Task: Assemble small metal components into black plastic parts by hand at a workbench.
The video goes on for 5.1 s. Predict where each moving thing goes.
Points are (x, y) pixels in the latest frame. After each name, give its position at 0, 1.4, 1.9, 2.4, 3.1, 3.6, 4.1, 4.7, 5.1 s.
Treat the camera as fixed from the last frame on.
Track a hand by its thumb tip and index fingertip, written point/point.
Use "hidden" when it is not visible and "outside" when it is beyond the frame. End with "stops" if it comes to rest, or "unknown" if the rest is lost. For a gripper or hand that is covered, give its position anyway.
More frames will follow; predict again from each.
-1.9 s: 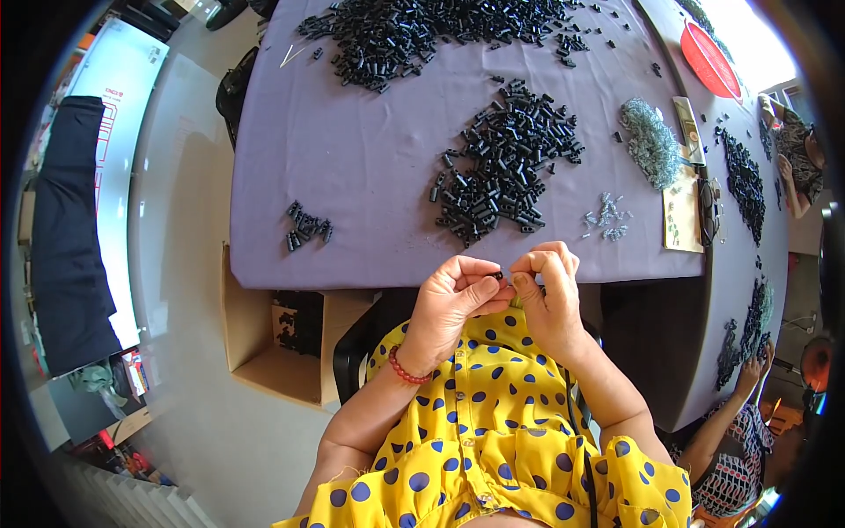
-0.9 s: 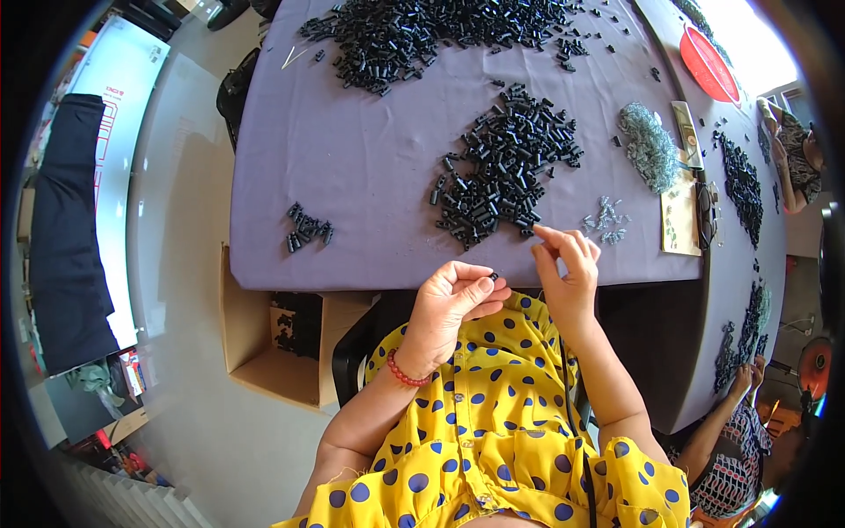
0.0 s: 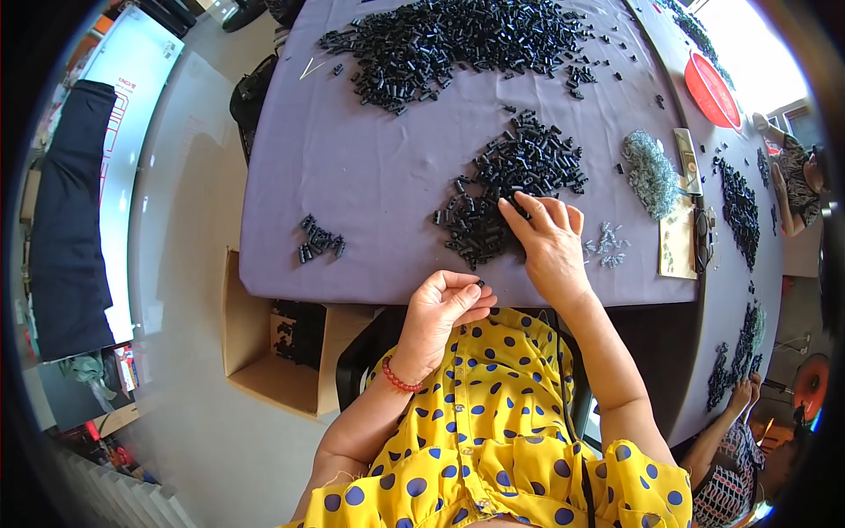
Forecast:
black plastic barrel: (481, 284) (474, 267) (477, 266) (487, 264) (483, 249) (497, 259) (500, 266) (500, 269) (501, 275)
small black plastic plunger: hidden hidden hidden hidden hidden (516, 248) (517, 262) (509, 266) (507, 271)
left hand: (472, 285)/(475, 281) (466, 267)/(467, 265) (467, 267)/(468, 265) (480, 262)/(482, 260) (472, 252)/(477, 245) (484, 260)/(487, 255) (491, 268)/(491, 261) (491, 272)/(489, 265) (491, 278)/(490, 270)
right hand: (527, 241)/(507, 202) (529, 235)/(511, 208) (517, 185)/(512, 151) (512, 236)/(495, 204) (487, 156)/(485, 152) (517, 256)/(512, 238) (519, 268)/(518, 254) (515, 269)/(512, 259) (512, 274)/(510, 266)

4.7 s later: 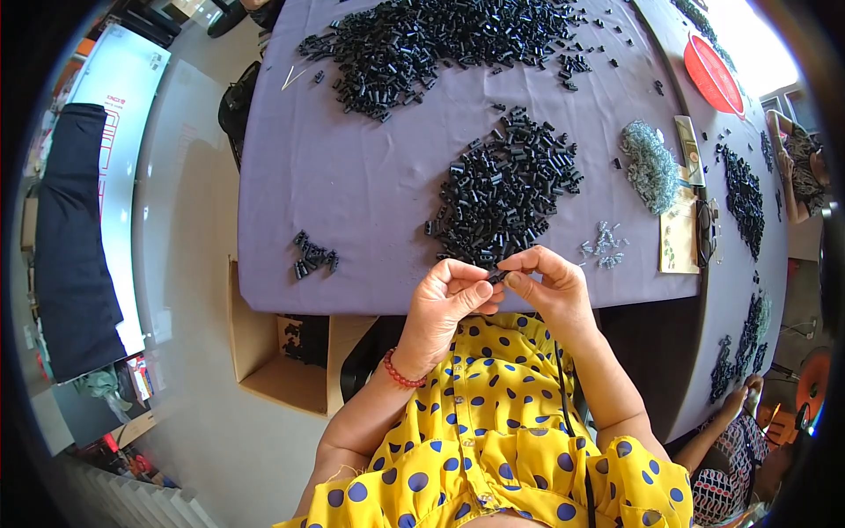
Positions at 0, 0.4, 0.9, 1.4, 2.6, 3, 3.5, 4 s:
left hand: (483, 282)/(482, 274) (484, 288)/(483, 279) (485, 291)/(483, 286) (479, 280)/(489, 279) (478, 284)/(488, 266) (482, 289)/(491, 268) (352, 260)/(323, 239) (332, 260)/(304, 240)
right hand: (508, 278)/(504, 268) (504, 283)/(503, 274) (504, 287)/(501, 277) (496, 296)/(495, 267) (486, 306)/(491, 270) (485, 310)/(489, 281) (518, 277)/(506, 258) (523, 277)/(512, 264)

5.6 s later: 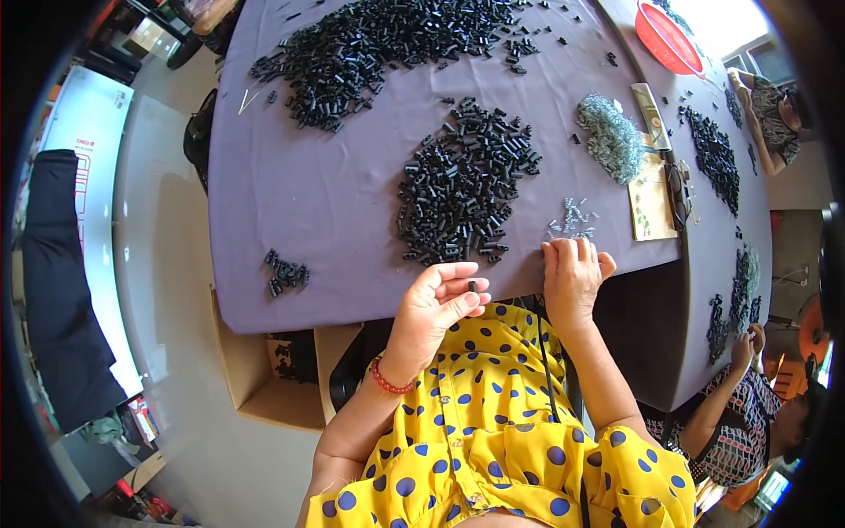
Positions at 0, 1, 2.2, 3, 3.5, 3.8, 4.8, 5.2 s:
black plastic barrel: (473, 285) (476, 285) (471, 288) (466, 283) (467, 282) (453, 277) (459, 282) (460, 283)
left hand: (471, 293)/(470, 266) (467, 288)/(469, 277) (458, 287)/(458, 280) (453, 282)/(455, 275) (453, 280)/(456, 276) (439, 277)/(442, 270) (444, 281)/(443, 273) (446, 282)/(446, 275)
right hand: (548, 246)/(554, 246) (489, 280)/(488, 277) (496, 239)/(483, 215) (474, 216)/(458, 194) (472, 185)/(475, 183) (471, 228)/(474, 221) (475, 271)/(467, 265) (472, 274)/(465, 269)

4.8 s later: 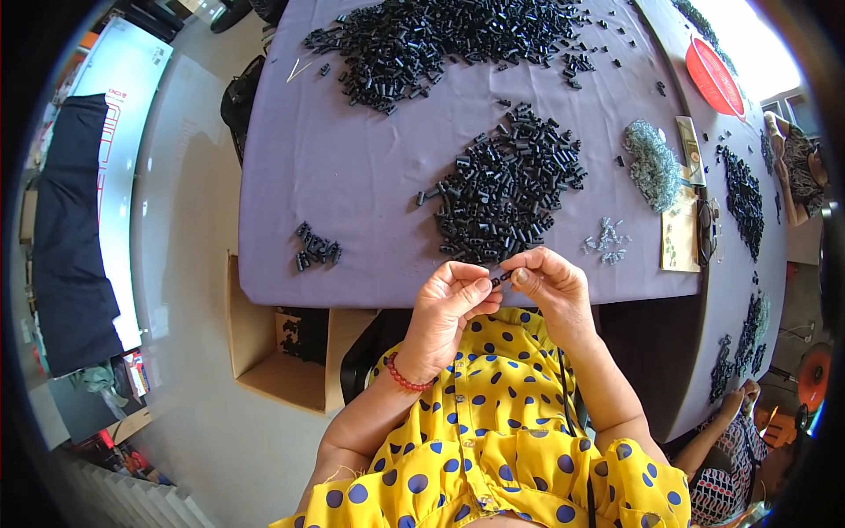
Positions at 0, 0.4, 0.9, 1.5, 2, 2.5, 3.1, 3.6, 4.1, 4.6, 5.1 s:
left hand: (481, 280)/(480, 271) (482, 280)/(482, 273) (484, 282)/(483, 275) (488, 288)/(482, 272) (486, 285)/(488, 269) (488, 287)/(486, 266) (491, 288)/(498, 273) (487, 290)/(495, 275) (343, 257)/(315, 239) (334, 254)/(307, 235) (385, 230)/(373, 209)
right hand: (513, 274)/(506, 267) (508, 276)/(503, 270) (509, 273)/(501, 270) (505, 283)/(504, 277) (498, 302)/(501, 267) (494, 301)/(504, 268) (493, 306)/(503, 275) (494, 310)/(498, 277) (516, 281)/(505, 267) stops

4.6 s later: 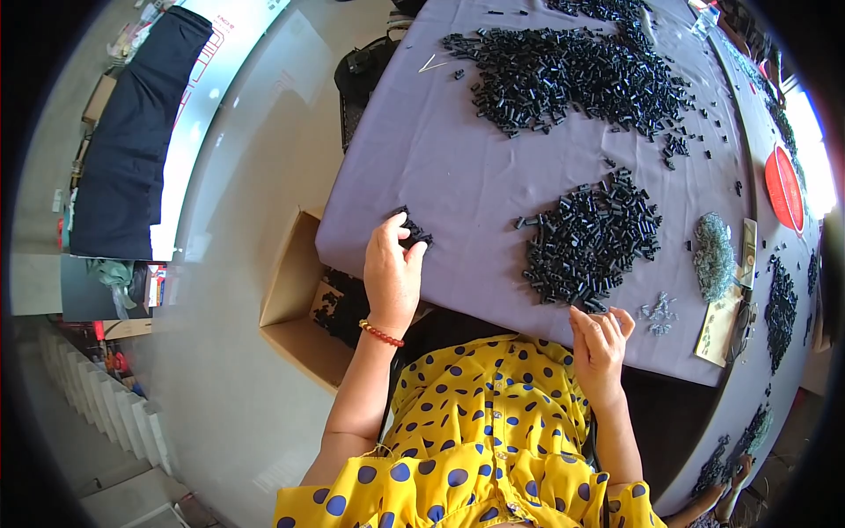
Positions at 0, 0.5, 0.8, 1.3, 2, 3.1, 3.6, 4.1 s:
black plastic barrel: (519, 222) (519, 222) (529, 245) (544, 286) (561, 339) (559, 349) (553, 342) (551, 330)
left hand: (420, 245)/(403, 219) (478, 240)/(476, 217) (515, 228)/(526, 204) (535, 299)/(543, 259) (557, 350)/(568, 311) (551, 345)/(560, 331) (546, 335)/(552, 327) (543, 329)/(547, 317)
right hand: (577, 324)/(575, 309) (575, 326)/(573, 312) (584, 334)/(584, 321) (646, 333)/(655, 321) (640, 324)/(639, 317) (565, 350)/(571, 346) (561, 352)/(562, 338) (586, 297)/(578, 261)

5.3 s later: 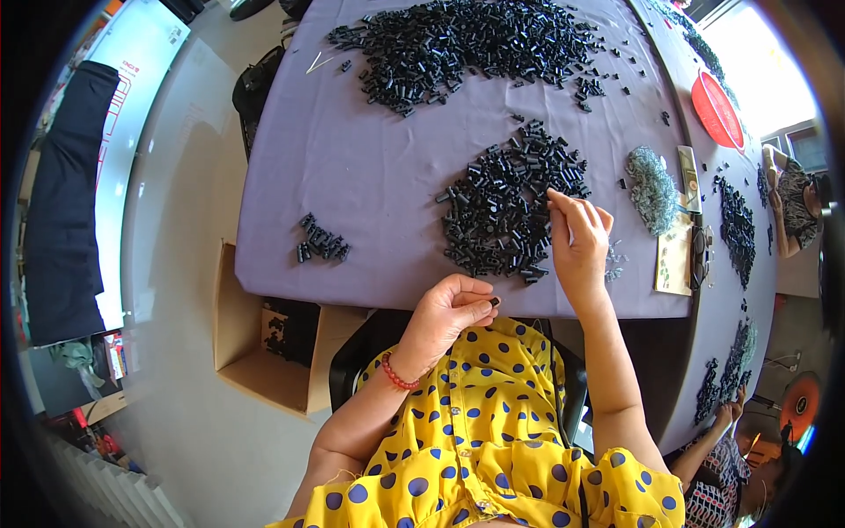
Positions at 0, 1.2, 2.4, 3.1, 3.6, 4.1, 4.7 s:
right hand: (556, 213)/(548, 195) (519, 286)/(511, 283) (516, 289)/(511, 288) (509, 293)/(507, 294) (509, 293)/(505, 293) (508, 296)/(507, 298) (499, 314)/(505, 292)

